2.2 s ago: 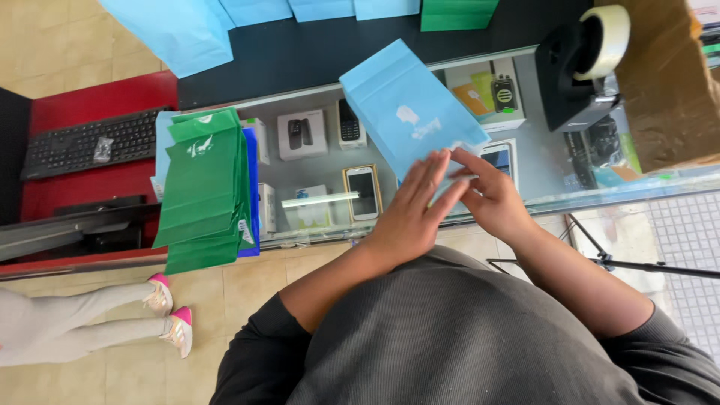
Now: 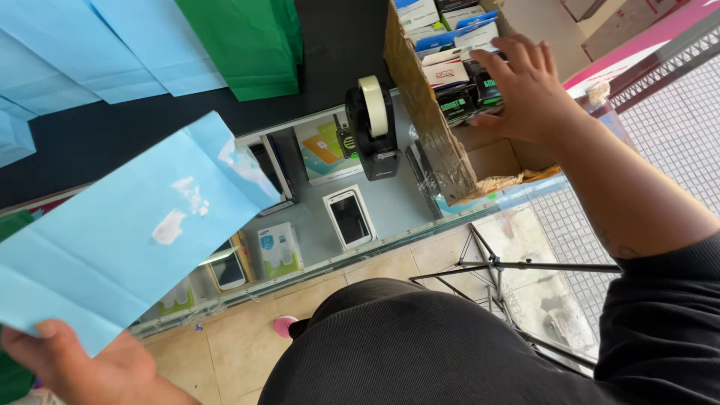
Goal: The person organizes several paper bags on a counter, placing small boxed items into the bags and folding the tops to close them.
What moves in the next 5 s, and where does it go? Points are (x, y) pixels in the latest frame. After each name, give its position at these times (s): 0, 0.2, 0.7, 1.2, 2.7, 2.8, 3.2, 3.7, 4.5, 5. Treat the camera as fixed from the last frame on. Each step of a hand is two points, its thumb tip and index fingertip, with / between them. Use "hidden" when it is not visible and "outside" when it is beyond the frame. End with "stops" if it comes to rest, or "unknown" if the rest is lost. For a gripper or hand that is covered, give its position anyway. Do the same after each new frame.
light blue paper bag with torn patches: (135, 231) (144, 200) (300, 222) (259, 279) outside stops
light blue paper bag with a small tear mark: (13, 135) (13, 135) (13, 135) (13, 135) (6, 100) (40, 105) (163, 126) (279, 189) (266, 196) (263, 195)
left hand: (45, 328)/(2, 291) (175, 292)/(142, 262) (274, 292)/(236, 269) (227, 358)/(203, 313) outside outside outside (215, 331)/(213, 300) (267, 285)/(258, 261) (265, 287)/(259, 249)
right hand: (474, 124)/(475, 51) (469, 132)/(491, 76) (312, 261)/(303, 249) (290, 274)/(288, 274) outside unknown

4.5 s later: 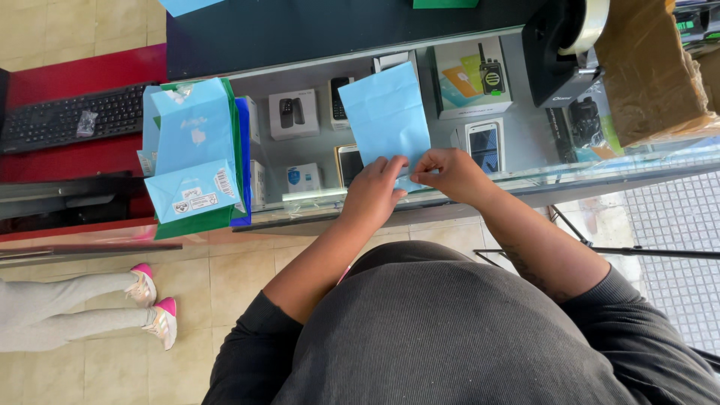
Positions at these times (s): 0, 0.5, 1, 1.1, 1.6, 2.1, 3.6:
light blue paper bag with a small tear mark: (387, 121) (384, 120) (387, 115) (387, 117) (400, 114) (401, 115) (406, 106)
left hand: (402, 193)/(404, 165) (403, 192)/(409, 153) (409, 179)/(410, 173) (412, 178)/(410, 175) (395, 217)/(391, 208) (396, 205)/(397, 177) (438, 161)/(432, 161)
right hand: (416, 178)/(415, 173) (416, 183)/(415, 161) (415, 185)/(419, 164) (416, 184)/(418, 164) (423, 167)/(428, 150) (424, 165)/(430, 152) (440, 185)/(438, 170)

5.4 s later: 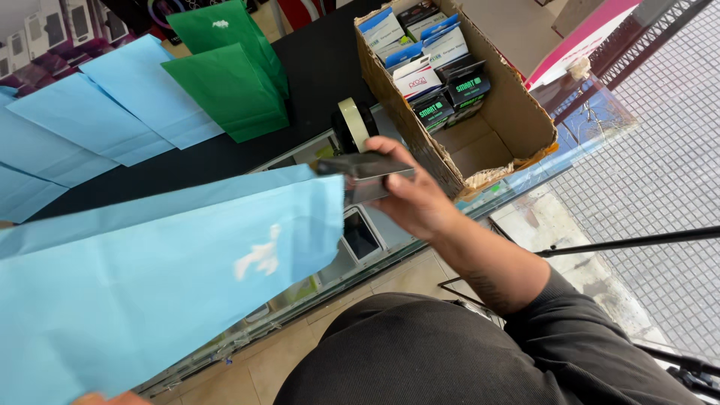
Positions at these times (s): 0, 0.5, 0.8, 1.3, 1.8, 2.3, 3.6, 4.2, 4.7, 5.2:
light blue paper bag with a small tear mark: hidden hidden hidden (266, 263) (263, 305) (146, 322) (19, 384) (63, 374) (32, 393) (32, 393)
green paper bag with a long white tear mark: (228, 93) (228, 93) (228, 93) (228, 93) (228, 93) (228, 93) (228, 93) (228, 93) (228, 93) (273, 152)
dark box with red markings: (362, 177) (483, 125) (470, 122) (478, 128) stops
right hand: (397, 176)/(375, 136) (464, 141)/(504, 97) (465, 143)/(491, 112) (380, 257)/(379, 209) (310, 313)/(295, 258) (229, 392)/(223, 353) (96, 386)/(67, 364) (90, 404)/(85, 353) (71, 350)/(76, 312) unknown

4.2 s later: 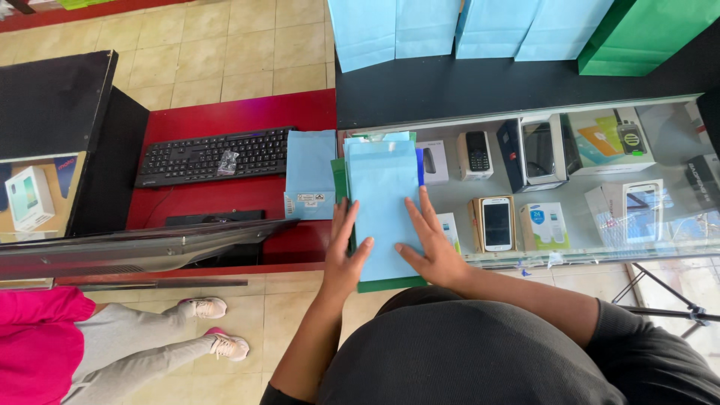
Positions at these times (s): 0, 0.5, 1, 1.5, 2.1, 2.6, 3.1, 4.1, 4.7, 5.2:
green paper bag with a long white tear mark: (641, 36) (641, 36) (609, 100) (586, 147) (573, 187) (575, 182) (574, 186) (591, 178) (599, 175) (592, 185)
left hand: (374, 239)/(358, 201) (324, 257)/(313, 205) (441, 330)/(450, 296) (656, 269)/(650, 244) (674, 256)/(670, 224) (691, 247)/(691, 237) (620, 268)/(622, 260) (672, 245)/(665, 233) (692, 238)/(698, 247) (607, 163)/(589, 147)
right hand: (399, 245)/(403, 199) (535, 177)/(499, 150) unknown

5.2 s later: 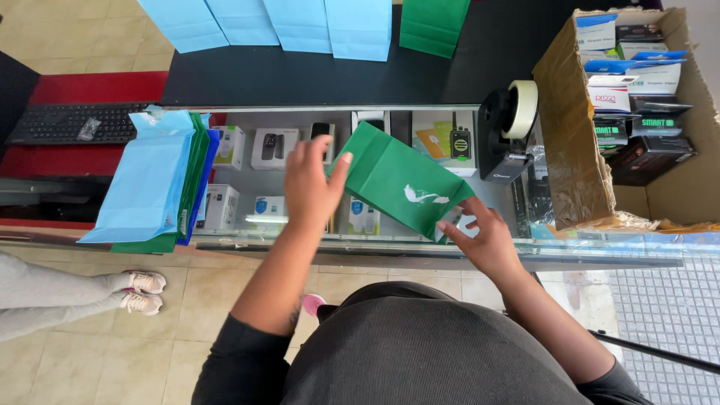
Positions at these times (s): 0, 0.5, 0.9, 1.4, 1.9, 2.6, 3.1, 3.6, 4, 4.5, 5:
green paper bag with a long white tear mark: (399, 182) (409, 187) (445, 152) (321, 137) (271, 174) (299, 152) (384, 194) (371, 191) (304, 200) (242, 199) (193, 201)
dark glossy box: hidden hidden hidden (502, 203) (639, 166) (651, 169) (651, 169) (651, 169) hidden hidden hidden
left hand: (348, 156)/(329, 139) (355, 165)/(337, 170) (411, 122)/(383, 104) (232, 147)/(218, 111) (165, 179)/(165, 145) (249, 197)/(246, 179) (382, 252)/(366, 226) (326, 271)/(292, 220) (272, 288)/(255, 230) (181, 277)/(179, 268) (104, 278)/(89, 239)
right hand: (440, 228)/(460, 201) (456, 224)/(452, 207) (462, 204)/(455, 192) (526, 221)/(544, 180) (664, 179)/(648, 143) (699, 186)/(704, 198) (401, 249)/(394, 220) (371, 243)/(359, 238) (335, 244)/(324, 237) (292, 206)/(279, 205) (253, 206)/(237, 204)

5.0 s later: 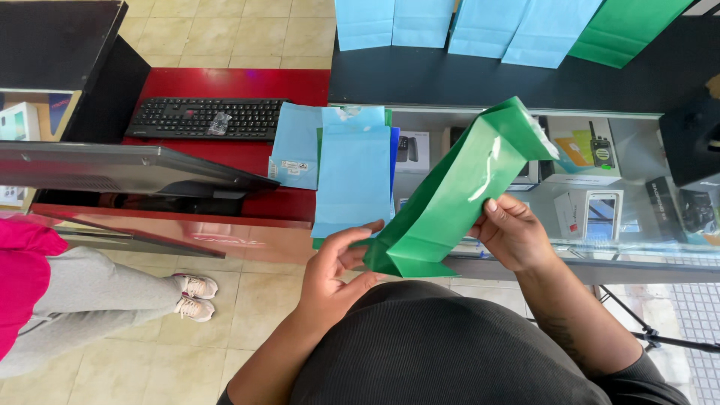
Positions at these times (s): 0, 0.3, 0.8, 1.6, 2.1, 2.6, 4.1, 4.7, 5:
green paper bag with a long white tear mark: (464, 194) (462, 195) (457, 190) (359, 167) (366, 174) stops
green paper bag: (624, 32) (624, 32) (624, 32) (624, 32) (624, 32) hidden (529, 187) stops
left hand: (384, 272)/(370, 230) (385, 272)/(377, 253) (386, 258)/(378, 250) (330, 214)/(328, 202) (287, 229)/(283, 208) (350, 276)/(352, 268) (592, 235)/(587, 233) (588, 238)/(588, 240) (597, 238)/(595, 241)
right hand: (489, 203)/(475, 200) (488, 210)/(475, 206) (446, 239)/(430, 225) (381, 103)/(400, 115) (455, 129)/(460, 122) unknown

